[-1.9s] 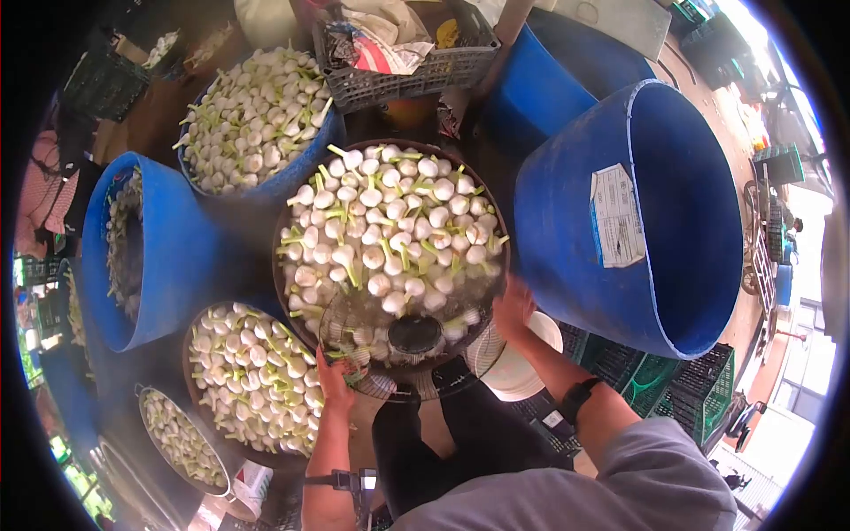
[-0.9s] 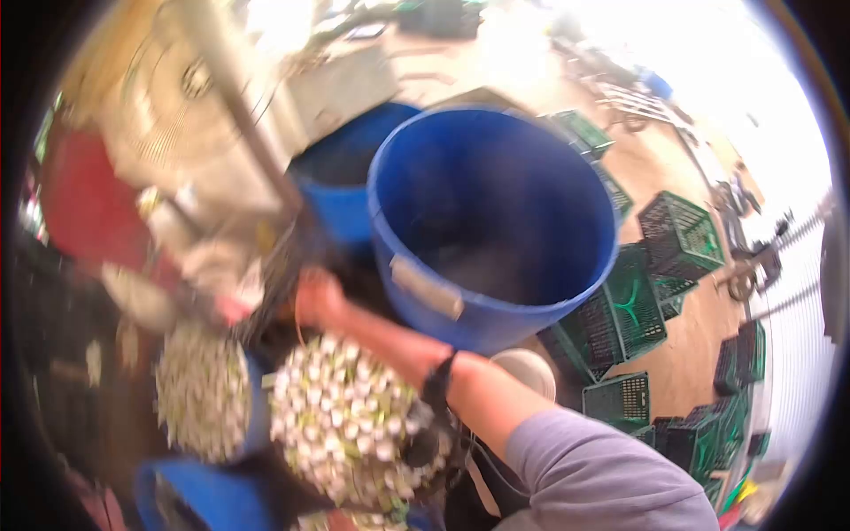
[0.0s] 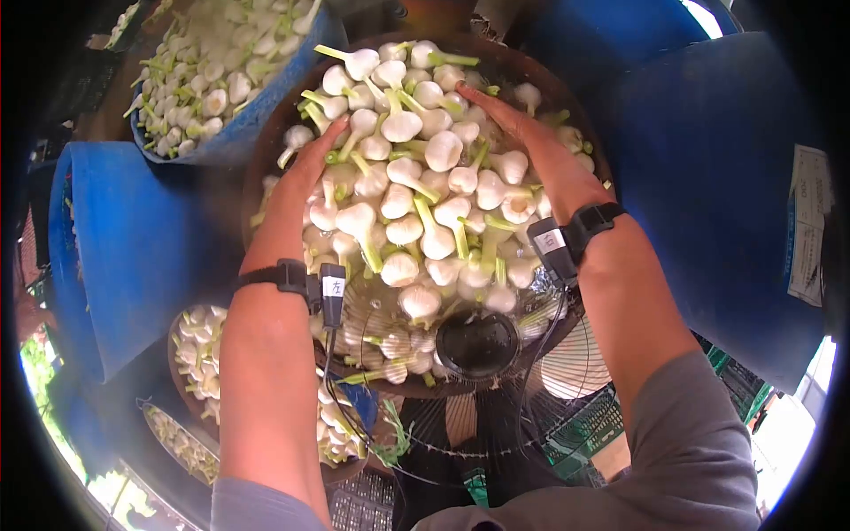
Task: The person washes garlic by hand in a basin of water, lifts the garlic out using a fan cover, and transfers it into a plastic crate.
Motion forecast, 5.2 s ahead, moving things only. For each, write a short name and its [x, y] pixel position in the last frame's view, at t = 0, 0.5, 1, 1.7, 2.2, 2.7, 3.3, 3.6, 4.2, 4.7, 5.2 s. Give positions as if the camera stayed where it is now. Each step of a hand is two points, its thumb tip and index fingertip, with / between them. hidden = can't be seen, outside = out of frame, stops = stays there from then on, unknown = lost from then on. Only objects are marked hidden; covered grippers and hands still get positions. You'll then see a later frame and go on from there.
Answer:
round wire fan cover: [475, 345] [475, 345] [472, 328] [496, 363] [417, 496] outside [469, 526] [476, 523] outside [483, 455] [460, 306]
bunch of garlic bulbs: [405, 153] [443, 289] [469, 293] [490, 292] [413, 407] [405, 501] [450, 509] [443, 508] stops
left hand: [344, 121]/[345, 134] [449, 369]/[418, 305] [352, 373]/[361, 381] [388, 440]/[388, 433] outside/[365, 530] outside outside outside outside outside [356, 386]/[331, 356]
right hand: [464, 91]/[457, 106] [468, 349]/[433, 287] [558, 269]/[579, 266] [611, 287]/[587, 281] outside/[549, 448] outside [425, 528]/[428, 526] [427, 530]/[428, 528] outside/[386, 529] [616, 423]/[616, 377] [574, 237]/[567, 236]

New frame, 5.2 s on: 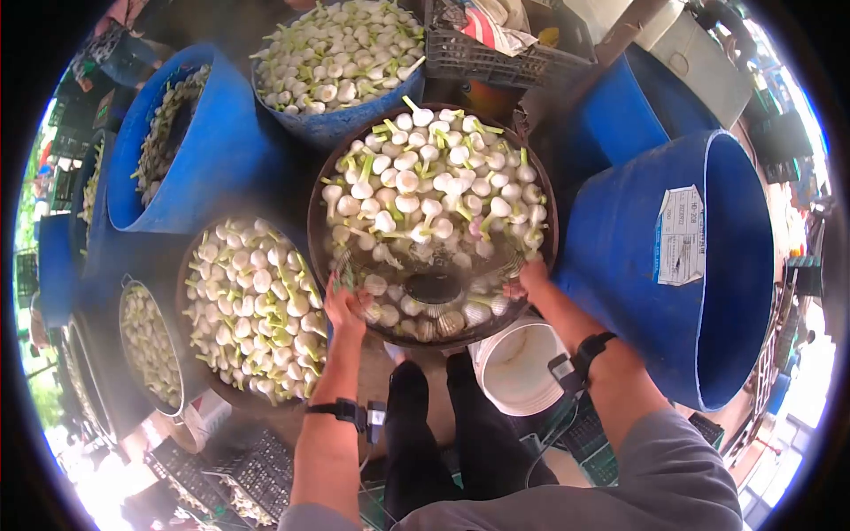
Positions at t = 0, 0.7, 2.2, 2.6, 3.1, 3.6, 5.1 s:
round wire fan cover: [433, 287] [439, 275] [440, 298] [436, 326] [371, 454] outside [318, 488]
bunch of garlic bulbs: hidden [423, 236] [422, 274] [380, 375] [300, 523] outside outside
left hand: [351, 293]/[341, 272] [357, 274]/[354, 275] [346, 337]/[353, 330] [340, 369]/[348, 364] [351, 495]/[340, 485] outside outside
right hand: [522, 260]/[519, 261] [512, 243]/[513, 236] [541, 301]/[544, 295] [567, 304]/[562, 300] [429, 396]/[436, 372] [338, 509]/[342, 505] [379, 431]/[375, 407]

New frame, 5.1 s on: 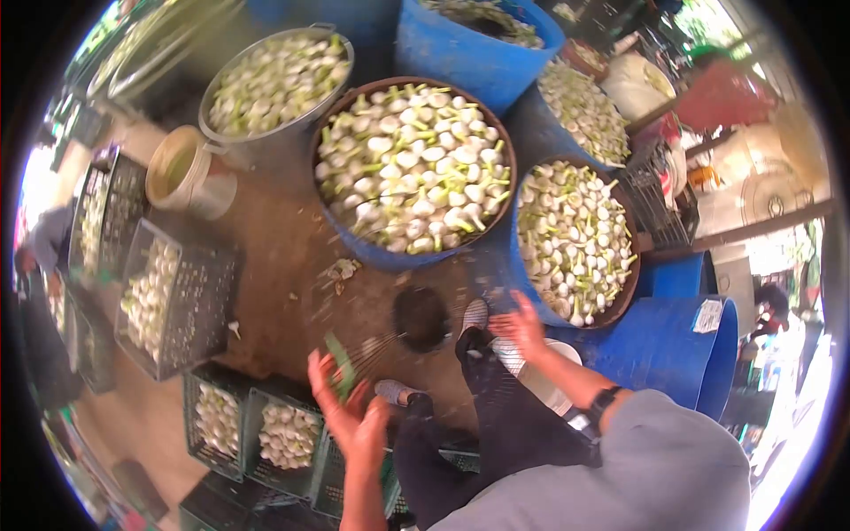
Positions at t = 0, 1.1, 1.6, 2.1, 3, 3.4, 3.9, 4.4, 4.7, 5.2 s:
round wire fan cover: [421, 319] [570, 253] [573, 252] [560, 263] [553, 262] [543, 264] [574, 264] [579, 250] [538, 261] [361, 439]
bunch of garlic bulbs: hidden hidden hidden hidden [570, 247] [559, 249] [594, 248] [600, 228] [549, 232] [315, 442]
left hand: [379, 401]/[318, 358] [540, 227]/[529, 205] [538, 230]/[528, 208] [535, 204]/[521, 203] [531, 201]/[524, 204] [513, 206]/[511, 209] [537, 202]/[536, 207] [533, 206]/[534, 207] [456, 266]/[458, 260] [341, 504]/[331, 493]
right hand: [510, 314]/[512, 296] [577, 225]/[576, 215] [633, 221]/[635, 223] [594, 289]/[586, 302] [583, 301]/[582, 301] [583, 293]/[578, 296] [611, 302]/[606, 303] [632, 287]/[628, 286] [623, 261]/[618, 256] [399, 346]/[393, 340]

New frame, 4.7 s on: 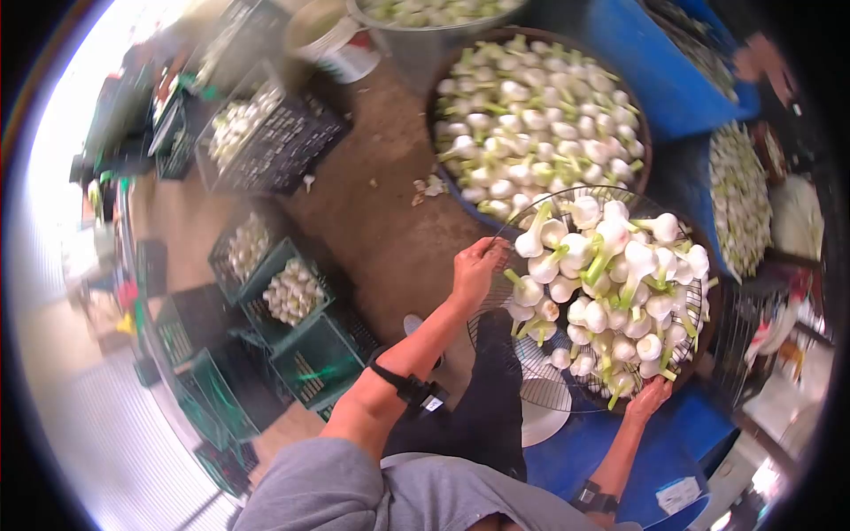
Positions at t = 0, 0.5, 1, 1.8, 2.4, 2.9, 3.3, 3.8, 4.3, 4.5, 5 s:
round wire fan cover: [584, 303] [320, 337] [308, 399] [291, 316] [622, 333] [609, 309] [597, 307] [611, 307] [616, 315] [616, 323] [621, 323]
bunch of garlic bulbs: [608, 285] [368, 296] [330, 372] [318, 362] stops
bunch of garlic bulbs: hidden hidden hidden hidden hidden hidden hidden [663, 301] [661, 310] [671, 317] [669, 315]
left hand: [498, 250]/[506, 246] [274, 374]/[275, 360] [265, 423]/[270, 419] [221, 357]/[215, 329] [642, 261]/[638, 239] [621, 257]/[629, 246] [608, 235]/[602, 233] [617, 242]/[613, 239] [617, 245]/[620, 247] [617, 251]/[621, 251] [600, 252]/[607, 246]
right hand: [662, 370]/[663, 361] [395, 285]/[396, 276] [326, 343]/[334, 350] [393, 304]/[405, 281] [624, 412]/[618, 406] [610, 366]/[610, 364] [610, 362]/[607, 359] [621, 365]/[620, 364] [632, 366]/[627, 365] [633, 383]/[627, 380] [635, 393]/[631, 391]

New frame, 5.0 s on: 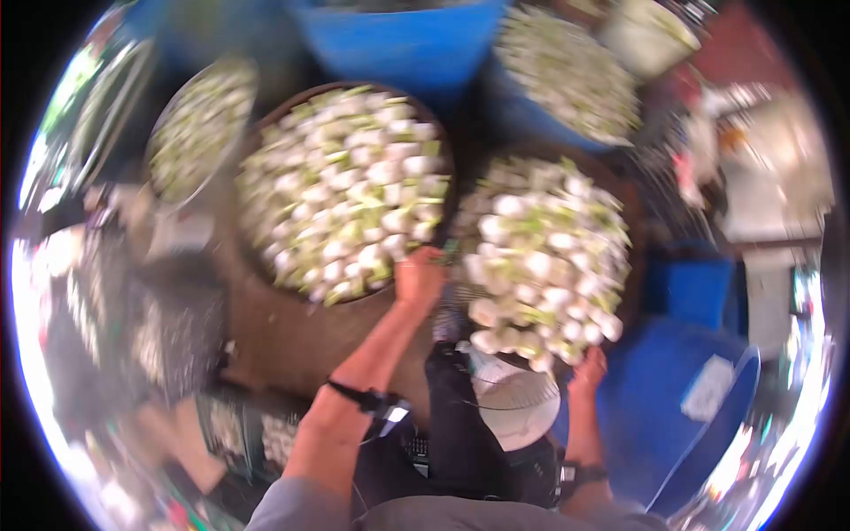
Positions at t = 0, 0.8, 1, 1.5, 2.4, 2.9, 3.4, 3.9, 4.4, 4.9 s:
round wire fan cover: [518, 305] [301, 466] [300, 508] outside outside [198, 384] [242, 246] [269, 243] [307, 234] [316, 247]
bunch of garlic bulbs: [542, 279] [319, 363] [288, 435] outside [355, 520] [339, 501] stops
left hand: [437, 269]/[441, 257] [270, 507]/[256, 491] outside outside outside [159, 458]/[146, 439] [168, 216]/[172, 209] [186, 210]/[188, 205] [229, 227]/[222, 220] [234, 207]/[215, 190]
right hand: [594, 344]/[589, 344] [430, 445]/[437, 402] [308, 466]/[312, 444] outside [345, 504]/[335, 487] [281, 367]/[290, 329] [330, 267]/[349, 262] [381, 239]/[387, 238] [407, 224]/[413, 215] [383, 160]/[397, 145]

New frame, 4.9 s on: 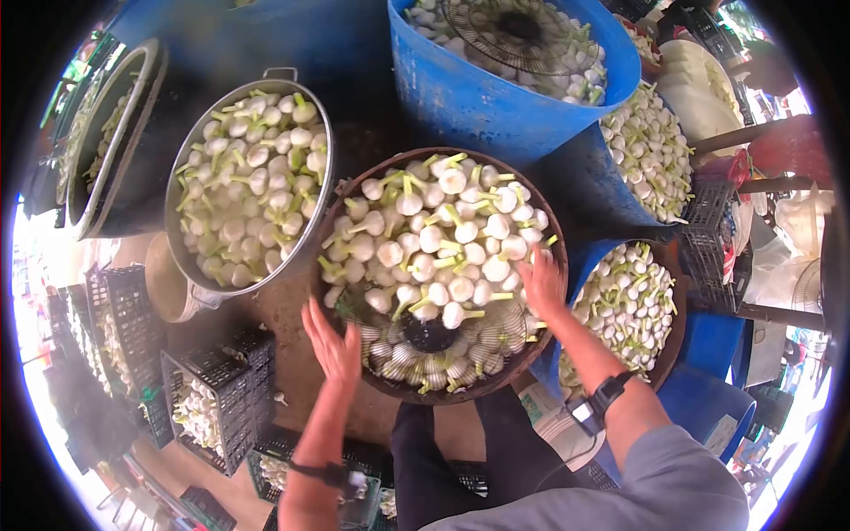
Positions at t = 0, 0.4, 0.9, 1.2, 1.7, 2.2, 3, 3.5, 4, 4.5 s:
round wire fan cover: [430, 328] [430, 328] [430, 328] [430, 328] [430, 328] [431, 337] [433, 379] [391, 431] [311, 514] [308, 508]
bunch of garlic bulbs: hidden [448, 230] [447, 250] [452, 297] [452, 332] [446, 331] [433, 353] [389, 418] [295, 508] [273, 494]
left hand: [357, 324]/[323, 300] [423, 173]/[411, 171] [419, 182]/[422, 190] [410, 245]/[420, 245] [409, 390]/[397, 350] [347, 318]/[340, 312] [334, 393]/[334, 389] [332, 466]/[327, 458] outside outside
right hand: [520, 271]/[528, 252] [463, 186]/[475, 181] [462, 190]/[458, 184] [469, 249]/[458, 237] [455, 378]/[442, 348] [527, 308]/[516, 317] [549, 339]/[534, 338] [510, 371]/[501, 360] [301, 475]/[298, 470] [284, 468]/[293, 470]

